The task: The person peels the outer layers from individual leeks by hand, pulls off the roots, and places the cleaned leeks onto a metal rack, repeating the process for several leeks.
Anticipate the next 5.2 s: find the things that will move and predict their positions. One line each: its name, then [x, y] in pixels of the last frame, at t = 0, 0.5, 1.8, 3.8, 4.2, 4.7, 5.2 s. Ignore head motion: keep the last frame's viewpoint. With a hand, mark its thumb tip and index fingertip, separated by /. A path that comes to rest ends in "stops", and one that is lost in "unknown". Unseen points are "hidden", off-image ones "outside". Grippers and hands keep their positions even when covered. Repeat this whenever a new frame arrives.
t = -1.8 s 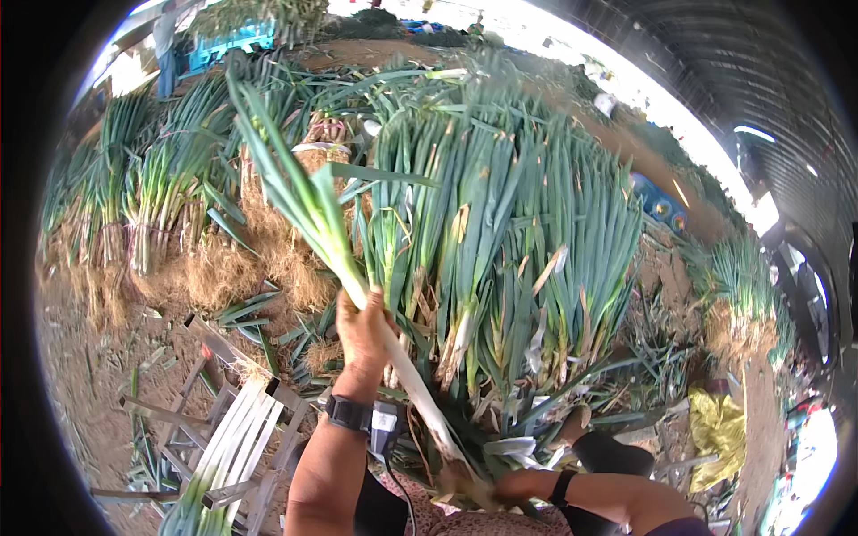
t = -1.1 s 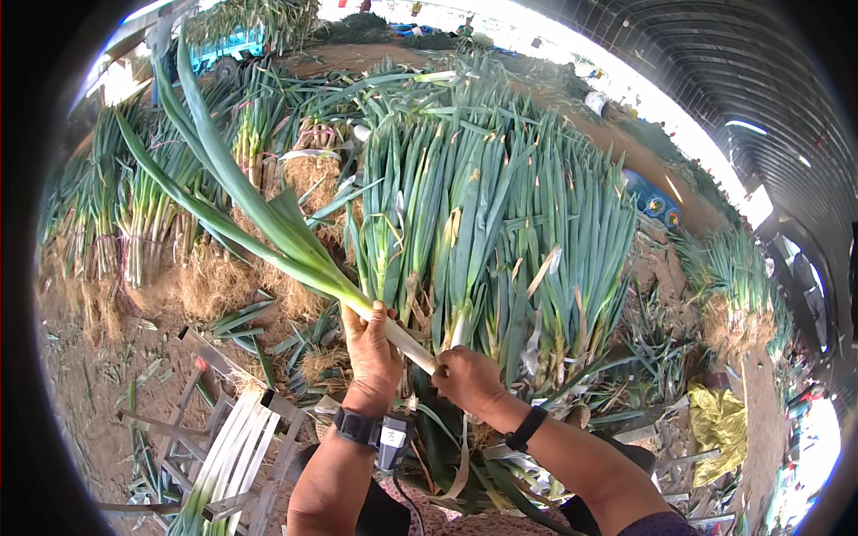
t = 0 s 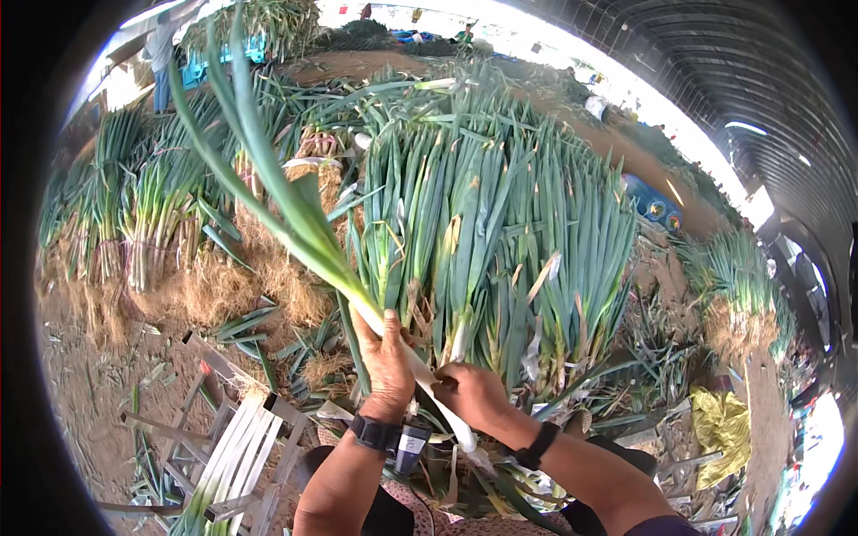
slender leek with long white stalk: [362, 300] [365, 299] [320, 293] [157, 393] [109, 455] [153, 511] [152, 511]
left hand: [390, 313]/[356, 296] [391, 313]/[357, 292] [332, 288]/[331, 288] [170, 370]/[164, 371] [86, 443]/[96, 442] [130, 526]/[137, 518] [121, 488]/[134, 490]
right hand: [438, 391]/[444, 385] [432, 385]/[437, 378] [519, 521]/[519, 513] [403, 494]/[407, 479] [499, 447]/[507, 448] [483, 472]/[482, 461] [343, 512]/[315, 480]

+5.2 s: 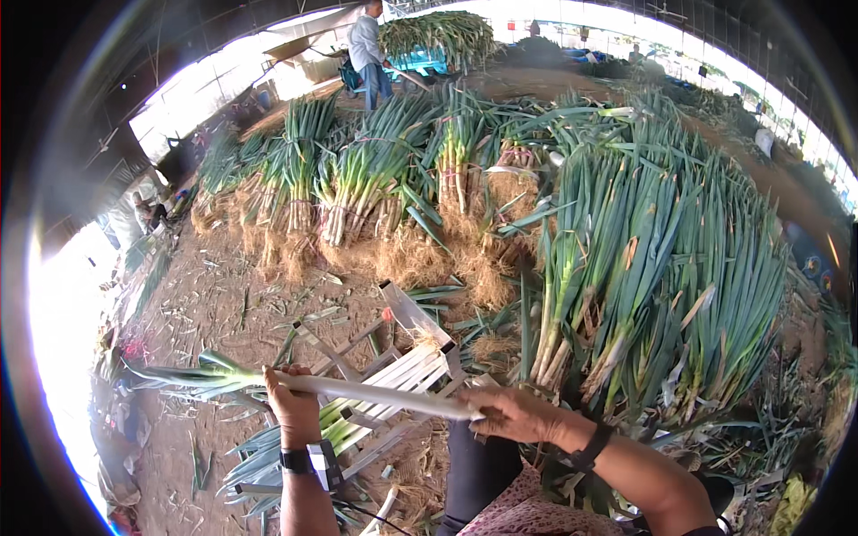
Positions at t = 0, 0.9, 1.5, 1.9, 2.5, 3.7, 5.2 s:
slender leek with long white stalk: [298, 383] [252, 426] [266, 406] [284, 399] [274, 408] hidden hidden
thick leek with blue-green leaves: hidden hidden hidden hidden hidden [622, 326] [575, 294]
left hand: [265, 366]/[279, 372] [218, 399]/[227, 408] [226, 377]/[234, 388] [234, 373]/[243, 387] [274, 425]/[250, 412] [555, 297]/[562, 298] [580, 301]/[595, 299]
right hand: [476, 428]/[466, 400] [469, 455]/[467, 443] [510, 484]/[501, 474] [448, 474]/[439, 473] [607, 433]/[612, 421] [606, 378]/[609, 387] [586, 345]/[588, 329]

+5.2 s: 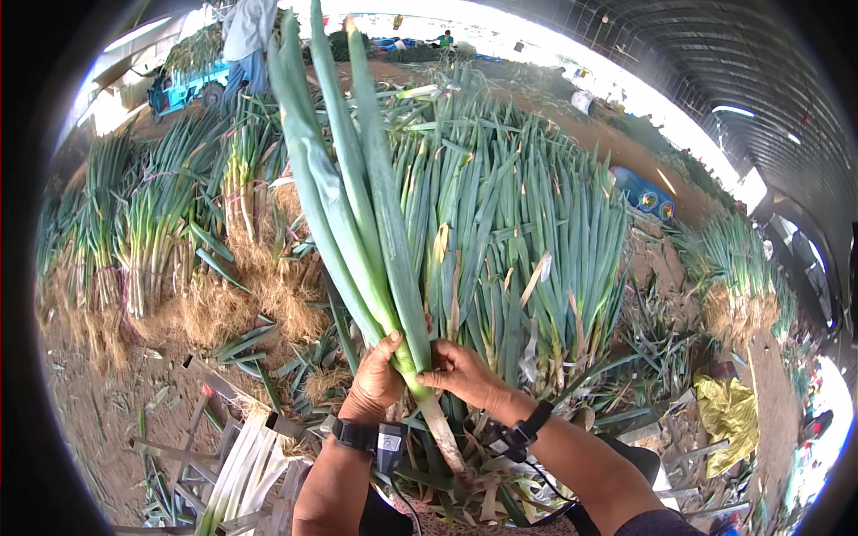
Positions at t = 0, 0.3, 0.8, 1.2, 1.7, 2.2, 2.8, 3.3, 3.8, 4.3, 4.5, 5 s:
thick leek with blue-green leaves: [386, 322] [354, 312] [401, 328] [410, 325] [356, 307] [407, 323] [385, 320] [366, 318] [386, 324] [349, 296] [346, 301] [336, 303]
left hand: [394, 334]/[413, 320] [367, 315]/[371, 313] [391, 330]/[394, 311] [417, 338]/[425, 329] [339, 311]/[373, 305] [391, 328]/[420, 321] [391, 325]/[390, 318] [369, 314]/[368, 308] [394, 324]/[401, 320] [363, 306]/[349, 286] [357, 305]/[341, 290] [367, 311]/[353, 303]
right hand: [420, 378]/[416, 355] [442, 439]/[441, 428] [426, 377]/[433, 350] [426, 385]/[429, 369] [499, 466]/[507, 454] [434, 366]/[428, 360] [429, 415]/[430, 406] [439, 430]/[440, 427] [423, 379]/[424, 367] [450, 406]/[448, 383] [428, 404]/[426, 372] [458, 413]/[447, 410]

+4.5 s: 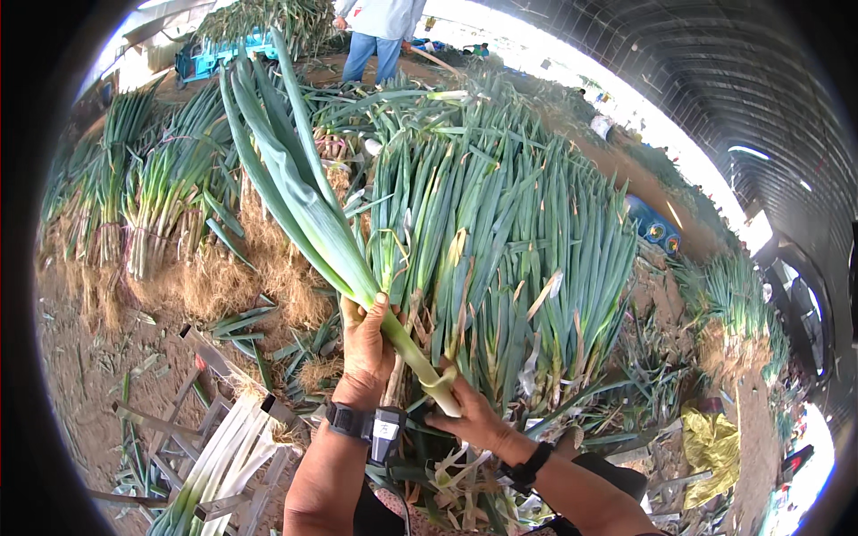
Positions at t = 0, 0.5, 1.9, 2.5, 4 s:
thick leek with blue-green leaves: [367, 292] [356, 293] [367, 285] [312, 281] [349, 272]
left hand: [381, 297]/[364, 281] [388, 305]/[373, 296] [389, 307]/[381, 292] [330, 284]/[325, 273] [356, 291]/[376, 268]
right hand: [435, 405]/[437, 373] [469, 416]/[458, 413] [434, 423]/[447, 416] [484, 479]/[491, 445] [452, 461]/[446, 449]

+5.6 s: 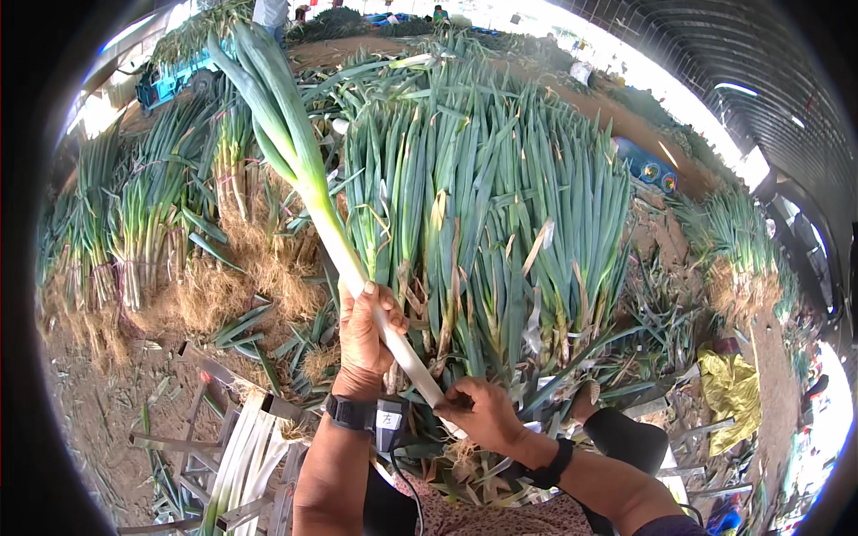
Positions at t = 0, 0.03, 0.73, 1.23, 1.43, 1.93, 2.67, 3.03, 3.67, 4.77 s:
thick leek with blue-green leaves: [335, 244] [335, 245] [327, 251] [314, 254] [327, 253] [323, 240] [341, 210] [467, 257] [729, 431] [668, 471]
left hand: [367, 286]/[370, 285] [367, 286]/[368, 285] [367, 277]/[334, 260] [352, 276]/[334, 264] [365, 278]/[341, 263] [366, 278]/[352, 273] [365, 300]/[380, 276] [450, 328]/[465, 338] [578, 371]/[564, 334] [493, 346]/[473, 329]
right hand: [439, 411]/[454, 399] [438, 411]/[453, 400] [447, 421]/[457, 412] [470, 415]/[469, 398] [457, 423]/[453, 415] [460, 417]/[454, 411] [483, 447]/[482, 445] [535, 380]/[533, 351] [737, 442]/[737, 428] [665, 468]/[670, 462]

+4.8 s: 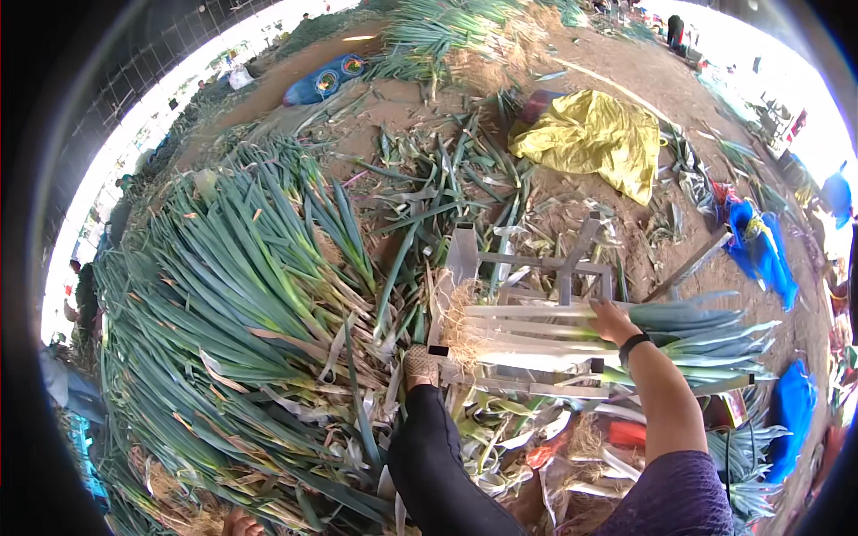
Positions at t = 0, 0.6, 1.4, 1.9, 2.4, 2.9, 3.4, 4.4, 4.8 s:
thick leek with blue-green leaves: [597, 316] [645, 302] hidden hidden hidden hidden hidden hidden hidden
large leek with broad outer leaves: hidden hidden hidden [193, 474] [219, 445] [181, 492] [187, 535] outside outside
left hand: [241, 524]/[236, 513] [238, 517]/[240, 505] [175, 533]/[179, 531] outside outside [216, 533]/[221, 527] [214, 523]/[213, 507] outside/[204, 525] outside
right hand: [588, 322]/[589, 304] [651, 321]/[639, 293] [553, 427]/[549, 416] [322, 479]/[325, 472] [295, 467]/[304, 461] [277, 497]/[279, 494] outside/[234, 526] outside outside

